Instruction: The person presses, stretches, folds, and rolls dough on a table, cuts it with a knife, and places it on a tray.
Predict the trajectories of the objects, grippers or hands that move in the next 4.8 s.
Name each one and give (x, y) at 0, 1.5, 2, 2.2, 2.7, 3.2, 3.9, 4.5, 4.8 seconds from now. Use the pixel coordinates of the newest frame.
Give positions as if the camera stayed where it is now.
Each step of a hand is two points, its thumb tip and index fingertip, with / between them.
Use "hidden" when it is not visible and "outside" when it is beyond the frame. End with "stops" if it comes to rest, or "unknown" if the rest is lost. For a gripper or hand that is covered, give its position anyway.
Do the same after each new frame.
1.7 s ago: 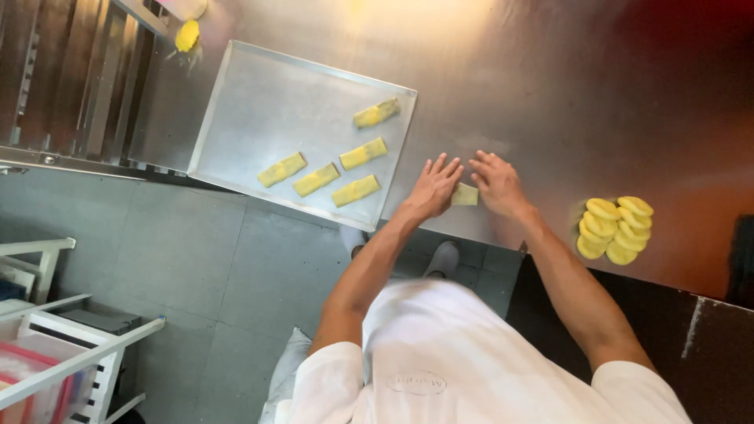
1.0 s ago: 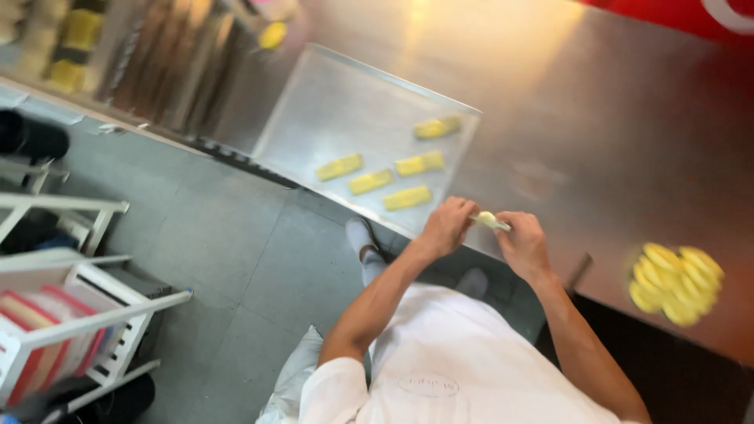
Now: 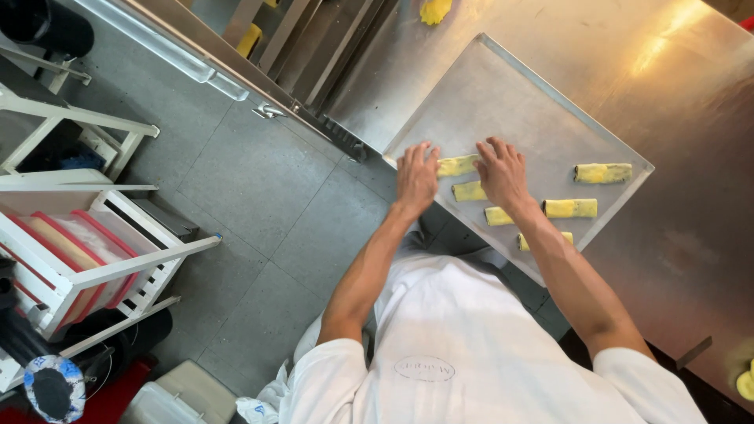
left hand: (439, 165)/(439, 151) (510, 223)/(505, 216) (507, 222)/(501, 212) (530, 243)/(523, 215) (472, 197)/(463, 184) (479, 197)/(473, 191) (446, 178)/(438, 166) (441, 175)/(434, 169) (437, 178)/(431, 163)
right hand: (476, 164)/(477, 145) (532, 224)/(531, 215) (536, 219)/(536, 207) (554, 230)/(560, 205) (501, 194)/(506, 178) (504, 194)/(509, 184) (493, 171)/(492, 156) (467, 169)/(472, 160) (473, 172)/(478, 155)

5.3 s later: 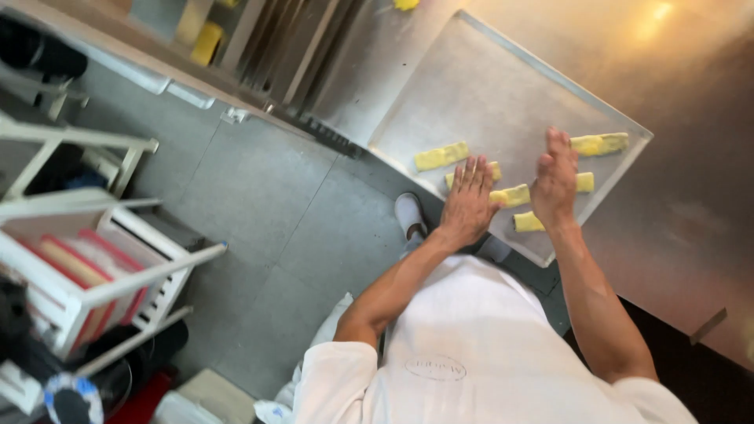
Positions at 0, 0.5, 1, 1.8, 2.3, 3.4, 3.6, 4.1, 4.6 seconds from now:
yellow dough roll: (577, 183) (577, 183) (577, 183) (577, 183) (577, 183) (581, 192) (575, 192) (598, 193) (567, 190)
left hand: (505, 204)/(491, 167) (535, 234)/(535, 203) (566, 258)/(566, 234) (561, 241)/(550, 205) (546, 190)/(545, 177) (577, 193)/(569, 189) (571, 193)/(565, 188) (596, 201)/(596, 178) (590, 161)/(587, 150)
right hand: (545, 160)/(548, 133) (526, 263)/(541, 232) (572, 279)/(589, 254) (534, 273)/(545, 240) (616, 187)/(628, 170) (609, 193)/(608, 182) (606, 192)/(605, 181) (624, 206)/(639, 184) (633, 165)/(641, 150)

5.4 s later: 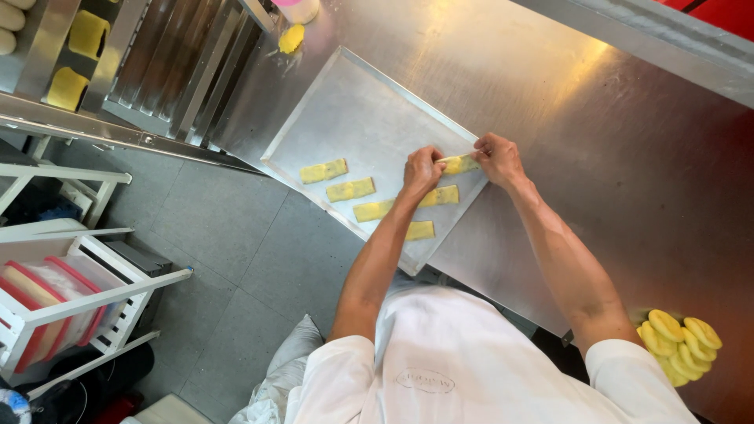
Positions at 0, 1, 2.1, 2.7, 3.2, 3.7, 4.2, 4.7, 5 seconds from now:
plain yellow dough piece: hidden hidden hidden hidden (711, 351) (572, 294) (554, 269) stops
left hand: (445, 165)/(441, 159) (367, 225)/(359, 202) (378, 200)/(370, 170) (740, 352)/outside (705, 353)/(722, 350) (576, 296)/(580, 279) (536, 250)/(543, 237) (538, 290)/(542, 272) (546, 288)/(553, 282)
right hand: (476, 154)/(478, 146) (434, 194)/(437, 163) (523, 319)/(543, 308) (598, 366)/(617, 353) (606, 371)/(624, 363) (580, 292)/(576, 293) (608, 232)/(638, 210) (545, 225)/(563, 206) (561, 294)/(562, 282)

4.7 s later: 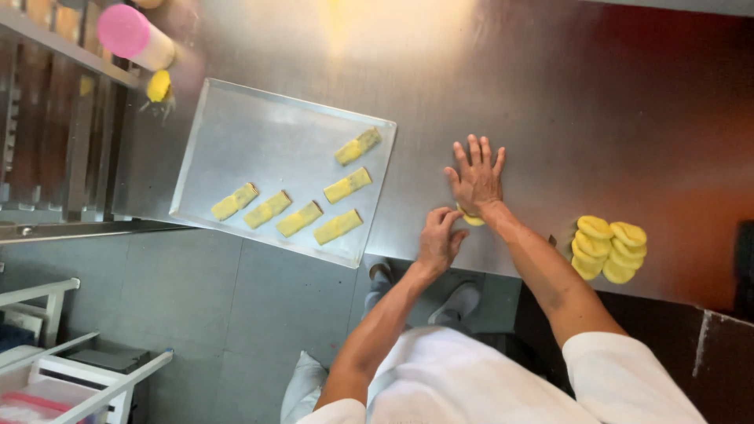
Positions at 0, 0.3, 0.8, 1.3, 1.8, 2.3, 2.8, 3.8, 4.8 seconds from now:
plain yellow dough piece: (472, 214) (475, 210) (483, 221) (491, 215) (490, 204) (493, 222) (466, 216) hidden (484, 242)
left hand: (465, 234)/(460, 215) (473, 229)/(476, 221) (464, 271)/(472, 246) (516, 192)/(500, 185) (524, 173)/(520, 146) (484, 218)/(486, 221) (448, 240)/(454, 235) (435, 178)/(432, 169) (472, 255)/(477, 232)
right hand: (447, 170)/(457, 146) (485, 228)/(480, 217) (467, 275)/(482, 247) (449, 271)/(467, 235) (452, 264)/(468, 229) (475, 267)/(485, 240) (443, 175)/(458, 149) (444, 163)/(459, 141) (487, 256)/(493, 232)

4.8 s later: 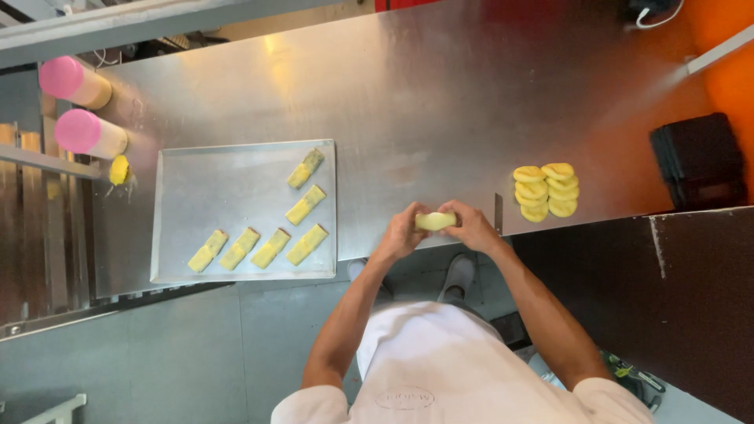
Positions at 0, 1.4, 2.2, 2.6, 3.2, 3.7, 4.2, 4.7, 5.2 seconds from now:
plain yellow dough piece: (436, 220) (434, 203) (409, 201) (415, 201) (424, 203) (423, 193) (429, 209) (432, 209) (422, 197)
left hand: (431, 236)/(427, 214) (421, 202)/(418, 195) (401, 205)/(399, 195) (374, 189)/(377, 178) (424, 223)/(411, 198) (446, 225)/(424, 190) (452, 216)/(451, 200) (480, 217)/(472, 183) (426, 231)/(418, 196)
right hand: (442, 232)/(440, 210) (452, 200)/(451, 192) (405, 227)/(416, 193) (385, 228)/(396, 198) (431, 214)/(439, 185) (425, 228)/(428, 192) (504, 225)/(520, 240) (492, 230)/(502, 240) (478, 225)/(474, 235)

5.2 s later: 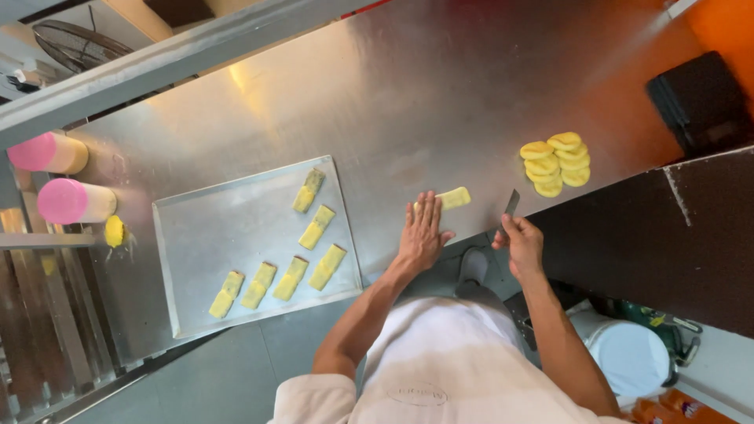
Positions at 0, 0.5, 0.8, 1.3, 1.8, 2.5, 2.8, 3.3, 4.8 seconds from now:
plain yellow dough piece: (443, 200) (449, 204) (451, 205) (442, 202) (450, 205) (425, 212) (425, 213) (423, 214) (416, 215)
small metal knife: (510, 207) (494, 205) (481, 209) (441, 207) (499, 208) (509, 200) (508, 202) stops
left hand: (454, 234)/(439, 200) (446, 229)/(432, 201) (442, 227)/(434, 206) (438, 212)/(436, 200) (470, 202)/(468, 198) (418, 218)/(417, 212) (416, 219)/(416, 210) (421, 216)/(419, 206) (410, 211)/(410, 209)
right hand: (505, 216)/(503, 228) (497, 220)/(501, 222) (492, 224)/(493, 216) (448, 220)/(445, 215) (514, 224)/(513, 212) (500, 223)/(505, 204) (507, 228)/(509, 210) (480, 237)/(479, 218) (418, 248)/(411, 227)

